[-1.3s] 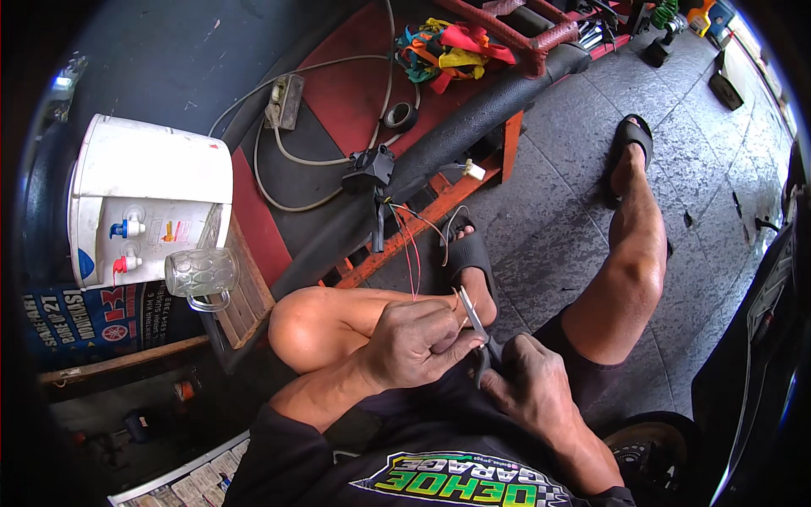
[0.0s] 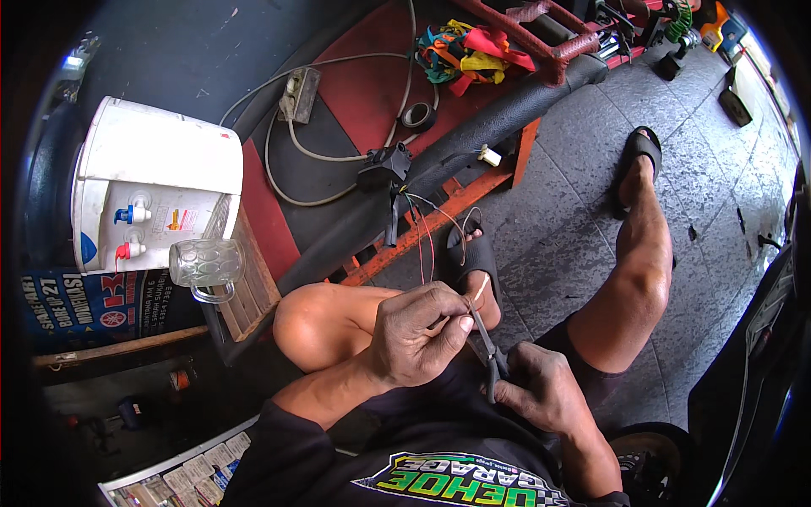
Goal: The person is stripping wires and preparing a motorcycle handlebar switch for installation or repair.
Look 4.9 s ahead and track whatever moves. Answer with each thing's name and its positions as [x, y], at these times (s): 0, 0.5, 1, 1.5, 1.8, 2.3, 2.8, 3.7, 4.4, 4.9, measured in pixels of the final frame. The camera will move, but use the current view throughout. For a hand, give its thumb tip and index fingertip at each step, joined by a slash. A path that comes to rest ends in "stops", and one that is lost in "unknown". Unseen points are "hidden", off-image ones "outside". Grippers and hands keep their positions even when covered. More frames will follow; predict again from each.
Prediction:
black-handled scissors: [489, 346] [485, 346] [488, 345] [485, 341] [485, 334] [576, 281] [521, 293] [534, 270] [563, 263] [454, 343]
left hand: [466, 318]/[464, 314] [465, 323]/[463, 324] [471, 324]/[472, 318] [480, 342]/[471, 330] [485, 335]/[473, 334] [467, 323]/[442, 333] [466, 329]/[456, 339] [465, 330]/[466, 331] [449, 326]/[451, 339] [454, 319]/[442, 323]
right hand: [489, 391]/[516, 375] [493, 379]/[518, 371] [496, 377]/[523, 361] [492, 380]/[519, 360] [484, 381]/[516, 364] [553, 314]/[532, 299] [504, 315]/[516, 263] [499, 307]/[522, 265] [515, 308]/[534, 275] [462, 363]/[482, 349]

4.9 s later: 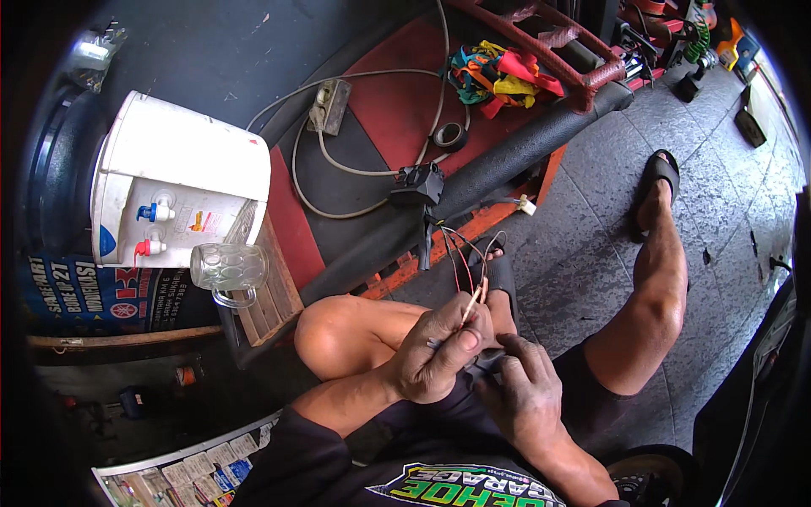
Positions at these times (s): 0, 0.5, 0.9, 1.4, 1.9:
black-handled scissors: [476, 361] [448, 385] [447, 395] stops
left hand: [481, 339]/[468, 342] [463, 334]/[458, 360] [461, 349]/[455, 375] [473, 353]/[461, 384] [474, 359]/[483, 361]
right hand: [481, 381]/[502, 367] [487, 400]/[489, 386] [518, 317]/[496, 313] [511, 315]/[501, 329] [517, 314]/[504, 329]

